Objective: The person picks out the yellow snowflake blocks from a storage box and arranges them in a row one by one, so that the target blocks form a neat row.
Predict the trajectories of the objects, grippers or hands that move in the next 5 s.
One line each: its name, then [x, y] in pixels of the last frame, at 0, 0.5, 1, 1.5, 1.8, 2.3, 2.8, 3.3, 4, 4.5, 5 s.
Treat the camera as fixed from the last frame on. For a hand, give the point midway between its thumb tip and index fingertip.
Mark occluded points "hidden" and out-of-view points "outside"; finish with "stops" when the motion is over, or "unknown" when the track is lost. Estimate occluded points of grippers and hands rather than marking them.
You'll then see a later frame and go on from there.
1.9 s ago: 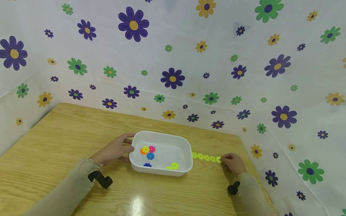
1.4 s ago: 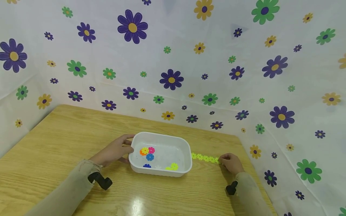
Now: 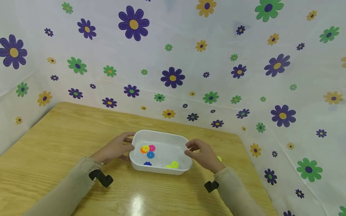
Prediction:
yellow snowflake block: [175, 164] [172, 164] [169, 164] [166, 163] [166, 162] [165, 159] [188, 145] [226, 157] [224, 159] [224, 160] hidden
right hand: [186, 148] [171, 160] [172, 160] [167, 160] [167, 160] [166, 155] [190, 141] [227, 153] [225, 157] [225, 156] [197, 145]

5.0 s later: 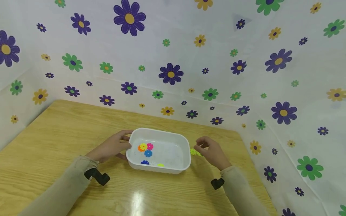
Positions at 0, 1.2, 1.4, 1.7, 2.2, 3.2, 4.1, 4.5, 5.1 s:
yellow snowflake block: [161, 165] [159, 162] [159, 162] [160, 162] [165, 151] [232, 159] [229, 160] stops
right hand: [196, 144] [163, 160] [163, 160] [163, 161] [169, 148] [233, 155] [231, 157] [211, 145] [170, 158]

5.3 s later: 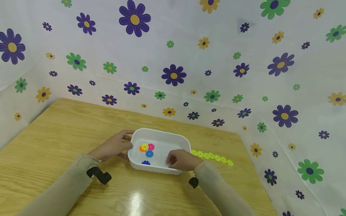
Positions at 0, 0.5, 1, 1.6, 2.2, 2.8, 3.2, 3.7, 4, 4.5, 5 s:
yellow snowflake block: [144, 147] [144, 147] [144, 147] [144, 147] [144, 147] [144, 146] [151, 153] [152, 149] [153, 148] [166, 146] [205, 144]
light blue snowflake block: [149, 154] [149, 154] [149, 154] [149, 154] [149, 154] [149, 154] [148, 151] [147, 145] stops
right hand: [170, 164] [167, 163] [162, 162] [161, 157] [161, 163] [149, 152] [151, 153] [154, 149] [156, 147] [168, 143] [206, 140]

